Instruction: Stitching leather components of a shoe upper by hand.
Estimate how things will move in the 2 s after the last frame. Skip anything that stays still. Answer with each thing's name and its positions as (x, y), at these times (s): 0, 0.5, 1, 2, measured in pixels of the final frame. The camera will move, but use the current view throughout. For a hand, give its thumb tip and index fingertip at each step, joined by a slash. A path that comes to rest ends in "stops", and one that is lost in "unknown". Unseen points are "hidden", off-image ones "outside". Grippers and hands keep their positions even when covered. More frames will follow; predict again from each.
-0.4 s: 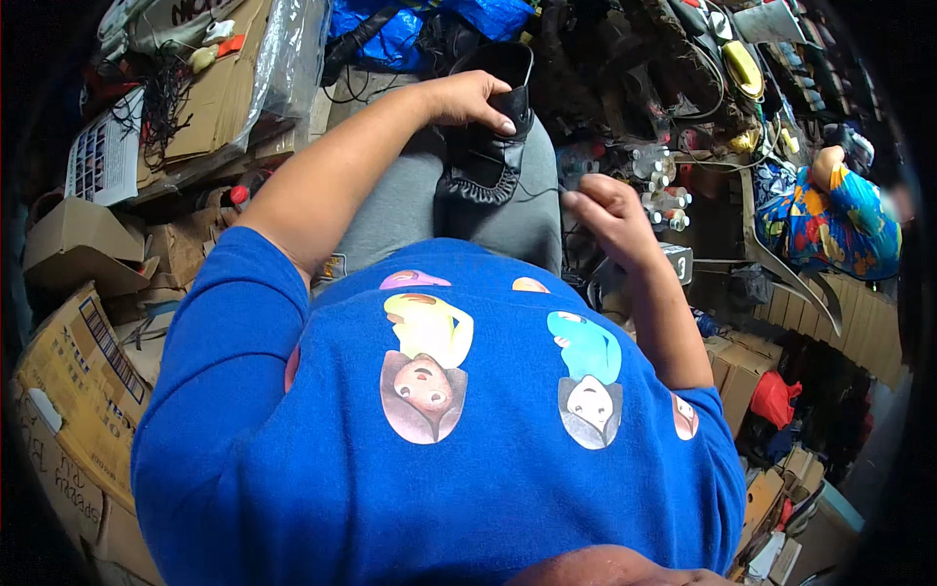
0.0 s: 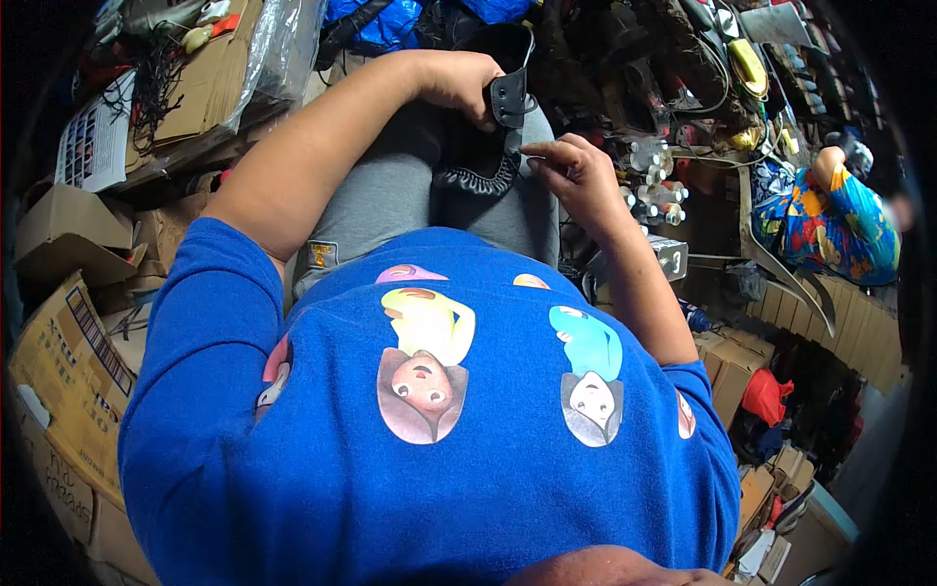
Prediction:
left hand: (486, 131)/(500, 120) (507, 128)/(522, 124) (498, 137)/(522, 125) (425, 144)/(462, 137)

